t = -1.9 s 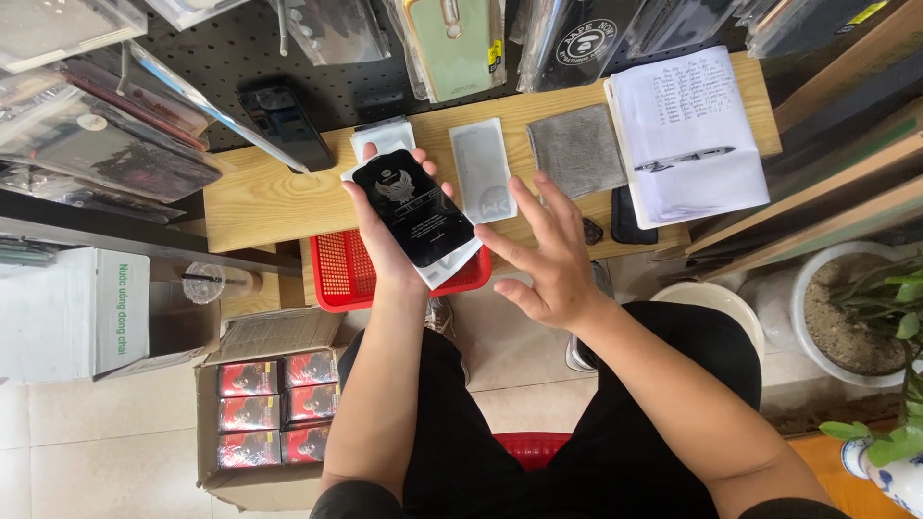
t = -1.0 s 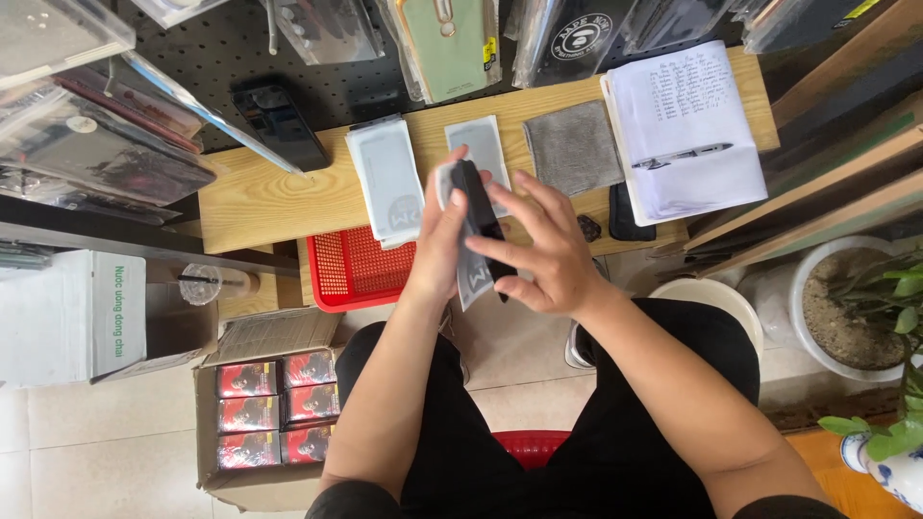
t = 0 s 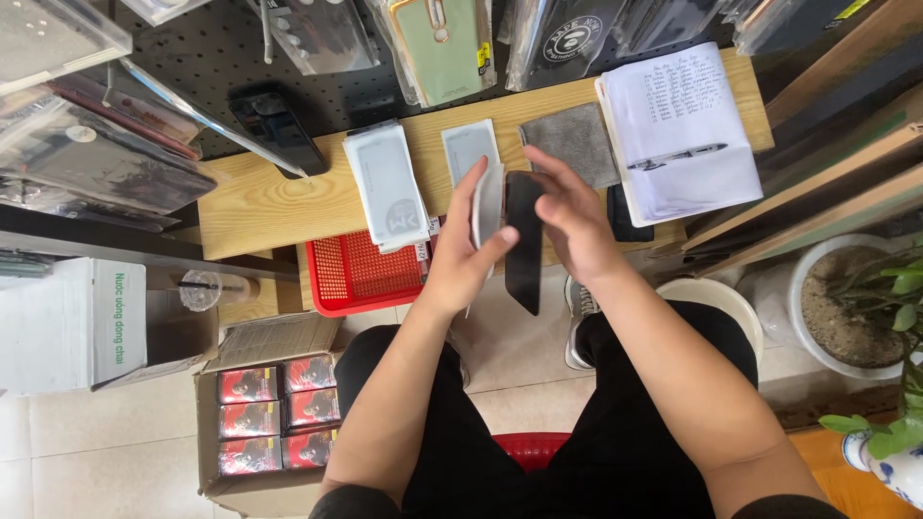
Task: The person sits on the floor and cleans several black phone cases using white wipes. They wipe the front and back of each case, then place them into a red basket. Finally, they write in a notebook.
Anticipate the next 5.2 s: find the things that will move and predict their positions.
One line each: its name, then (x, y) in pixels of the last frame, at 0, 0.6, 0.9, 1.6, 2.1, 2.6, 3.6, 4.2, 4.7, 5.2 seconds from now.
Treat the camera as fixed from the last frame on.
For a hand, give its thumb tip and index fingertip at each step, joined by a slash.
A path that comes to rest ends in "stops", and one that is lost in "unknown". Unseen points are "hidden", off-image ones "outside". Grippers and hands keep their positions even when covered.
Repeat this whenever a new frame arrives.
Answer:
black glass screen protector: (524, 241) (562, 241) (565, 233) (570, 235) (569, 236) (573, 241) (589, 229) (594, 185) (586, 185) (584, 188)
white paper sleeve with logo: (486, 223) (472, 225) (476, 224) (488, 212) (494, 215) (499, 217) (513, 256) (502, 263) (510, 241) (508, 241)
left hand: (513, 228)/(478, 156) (464, 186)/(481, 207) (475, 202)/(480, 217) (492, 212)/(492, 210) (487, 219)/(496, 210) (488, 227)/(498, 220) (513, 232)/(514, 200) (519, 227)/(519, 221) (518, 231)/(523, 223) (520, 232)/(527, 226)
right hand: (538, 200)/(531, 149) (608, 190)/(542, 154) (609, 182)/(549, 148) (601, 182)/(561, 145) (590, 179)/(556, 144) (564, 184)/(557, 140) (610, 154)/(580, 126) (684, 132)/(647, 125) (675, 131)/(645, 135) (648, 136)/(647, 132)

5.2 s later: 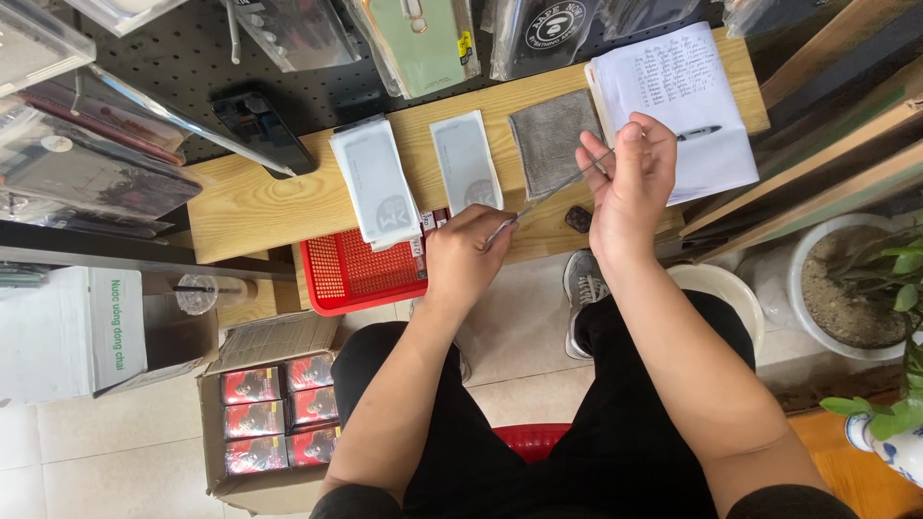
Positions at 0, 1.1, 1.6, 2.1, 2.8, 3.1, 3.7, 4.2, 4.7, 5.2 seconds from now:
white paper sleeve with logo: (499, 235) (492, 263) (497, 253) (448, 237) (506, 234) (511, 241) (465, 219) (436, 206) (372, 182) (371, 183)
white paper sleeve with logo: (466, 161) (466, 161) (466, 161) (466, 161) (466, 161) (466, 161) (466, 161) (466, 161) (456, 170) (431, 180)
left hand: (511, 225)/(518, 220) (498, 209)/(495, 203) (509, 223)/(501, 214) (396, 178)/(413, 191) (489, 201)/(484, 222) (503, 205)/(493, 225) (440, 185)/(444, 210) (419, 179)/(420, 186) (353, 171)/(339, 167) (369, 159)/(376, 156)
right hand: (636, 124)/(636, 119) (505, 229)/(493, 202) (515, 218)/(509, 200) (450, 305)/(460, 317) (513, 176)/(510, 226) (543, 165)/(543, 202) (484, 216)/(485, 223) (505, 194)/(503, 193) (484, 197)/(497, 207) (480, 215)/(482, 227)

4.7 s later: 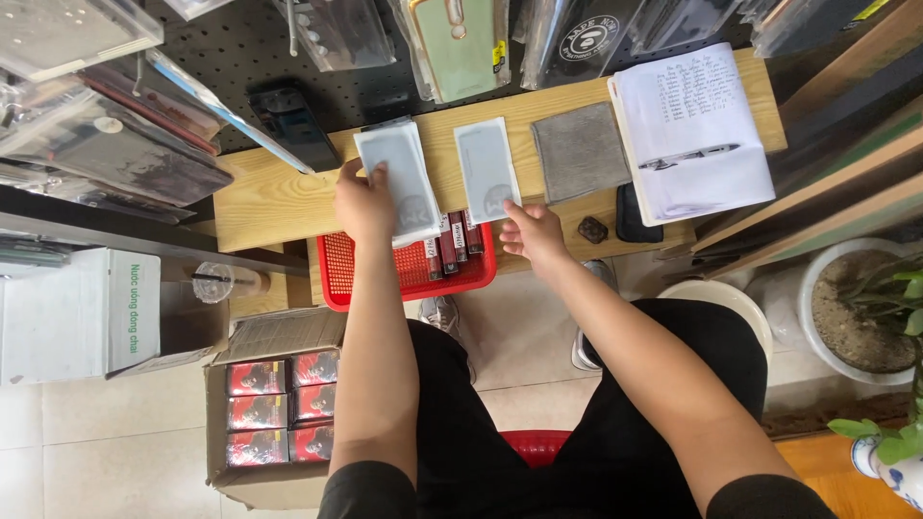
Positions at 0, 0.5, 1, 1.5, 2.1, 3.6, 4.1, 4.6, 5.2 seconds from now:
white paper sleeve with logo: (487, 170) (472, 175) (502, 227) (507, 214) (641, 246) (581, 237) (540, 235) (472, 214) (469, 210)
black glass screen protector: hidden hidden hidden (477, 137) (567, 186) (535, 250) (517, 240) (471, 219) (464, 214)
left hand: (379, 169)/(366, 165) (400, 157)/(405, 155) (419, 186)/(524, 189) (444, 180)/(537, 197) (514, 209)/(607, 257) (500, 202)/(568, 210) (485, 196)/(543, 197) (431, 181)/(477, 175) (422, 183)/(477, 172)
right hand: (505, 201)/(516, 212) (502, 217)/(503, 229) (482, 263)/(489, 277) (499, 262)/(496, 265) (615, 180)/(545, 150) (575, 170)/(527, 155) (548, 213)/(527, 163) (493, 294)/(457, 250) (488, 308)/(452, 266)

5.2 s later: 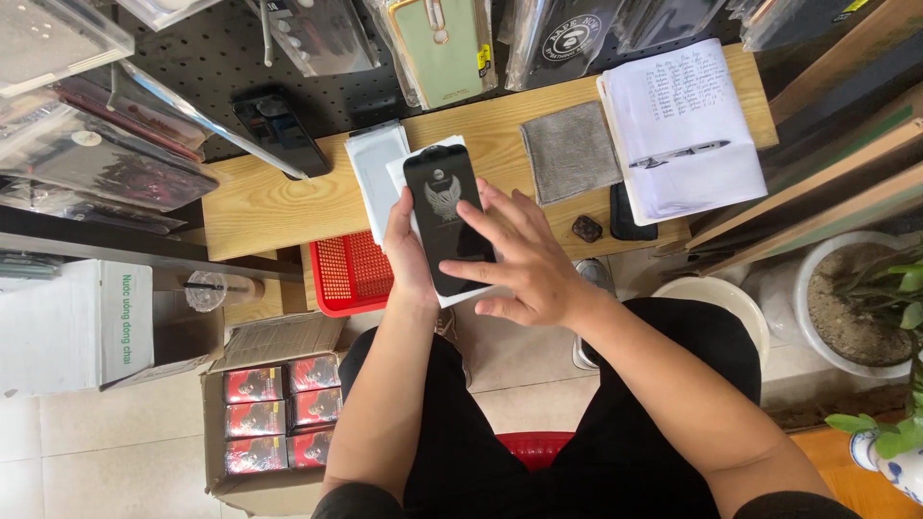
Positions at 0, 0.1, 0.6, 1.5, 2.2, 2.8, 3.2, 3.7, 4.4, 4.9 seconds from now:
white paper sleeve with logo: (443, 223) (457, 229) (473, 237) (354, 190) (325, 181) (436, 211) (467, 225) (484, 233) (498, 243) (493, 243)
black glass screen protector: (450, 221) (465, 227) (480, 233) (369, 182) (334, 174) (441, 203) (477, 221) (493, 227) (505, 236) (504, 234)
left hand: (407, 190)/(462, 177) (426, 193)/(481, 182) (447, 200)/(499, 196) (333, 151)/(348, 145) (301, 144)/(301, 145) (397, 166)/(453, 152) (433, 180)/(486, 169) (458, 183)/(516, 180) (471, 186)/(522, 178) (480, 195)/(521, 187)
right hand: (475, 315)/(438, 273) (483, 295)/(447, 253) (502, 285)/(471, 218) (524, 217)/(514, 157) (507, 229)/(498, 175) (472, 291)/(446, 239) (481, 273)/(449, 231) (512, 243)/(498, 173) (503, 247)/(480, 191) (534, 212)/(527, 147)

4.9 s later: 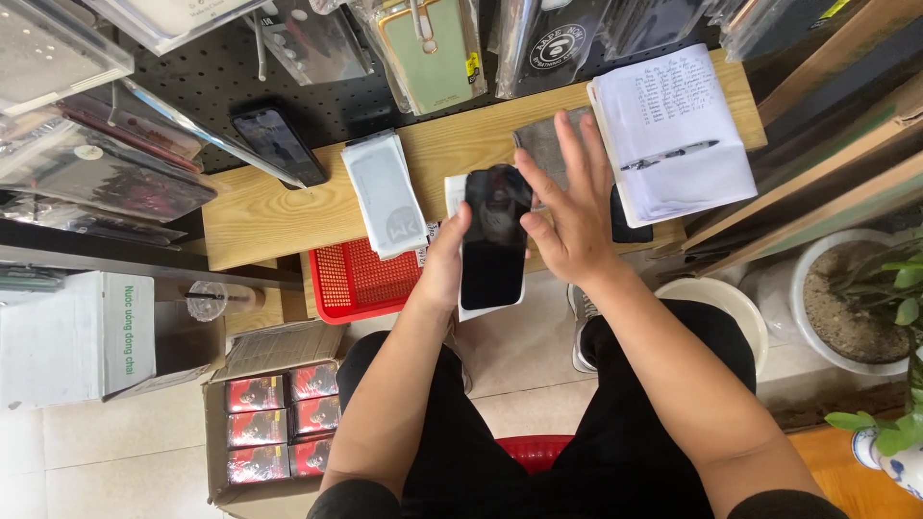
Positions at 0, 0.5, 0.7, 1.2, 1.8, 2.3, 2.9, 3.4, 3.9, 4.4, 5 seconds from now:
white paper sleeve with logo: (485, 247) (499, 240) (497, 232) (441, 214) (406, 206) (419, 213) (417, 214) (436, 230) (481, 243) (493, 204) (491, 200)
black glass screen protector: (495, 238) (484, 233) (474, 226) (431, 205) (409, 201) (422, 203) (421, 204) (452, 216) (506, 248) (511, 230) (529, 224)
left hand: (470, 200)/(511, 191) (472, 193)/(508, 186) (454, 190)/(503, 185) (391, 174)/(446, 152) (349, 177)/(380, 138) (355, 176)/(388, 141) (354, 176)/(385, 142) (423, 171)/(426, 145) (513, 221)/(485, 148) (538, 242)/(485, 151) (492, 220)/(485, 162)
right hand: (523, 216)/(515, 152) (521, 237)/(500, 167) (517, 262)/(487, 194) (494, 321)/(454, 260) (479, 325)/(446, 264) (485, 307)/(452, 253) (487, 311)/(456, 255) (485, 310)/(451, 263) (520, 243)/(488, 194) (516, 206)/(518, 152) (561, 169)/(528, 168)

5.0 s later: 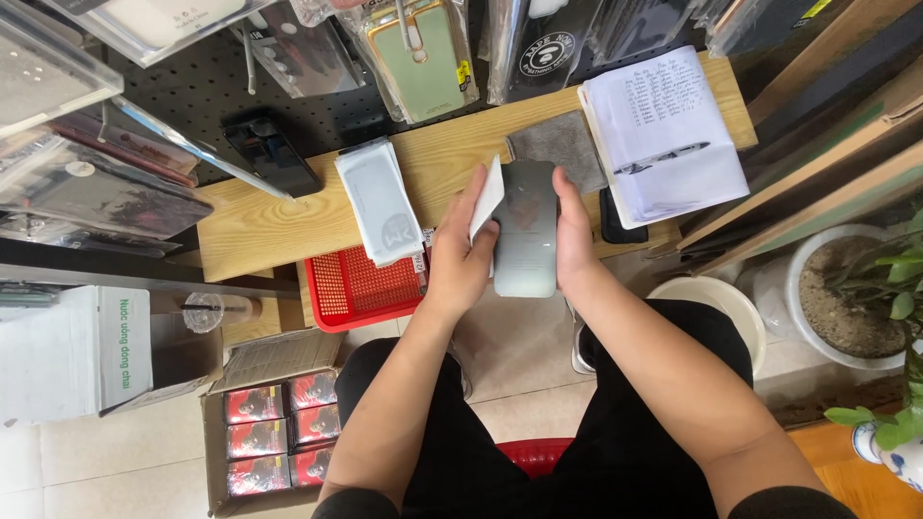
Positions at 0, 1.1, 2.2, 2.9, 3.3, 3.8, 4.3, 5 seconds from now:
white paper sleeve with logo: (486, 206) (481, 228) (483, 215) (497, 223) (502, 226) (504, 224) (506, 227) (507, 231)
black glass screen protector: (525, 229) (544, 226) (574, 216) (564, 230) (562, 232) stops
left hand: (488, 226)/(479, 168) (498, 203)/(491, 198) (483, 207)/(474, 216) (486, 224)/(495, 221) (495, 229)/(501, 228) (501, 228)/(498, 229) (502, 233)/(499, 231) (507, 240)/(502, 236)
right hand: (555, 174)/(522, 173) (592, 181)/(536, 150) (609, 153)/(555, 134) (598, 201)/(544, 156) (587, 202)/(546, 156) (591, 194)/(549, 154) (582, 200)/(542, 158) (581, 202)/(539, 163)

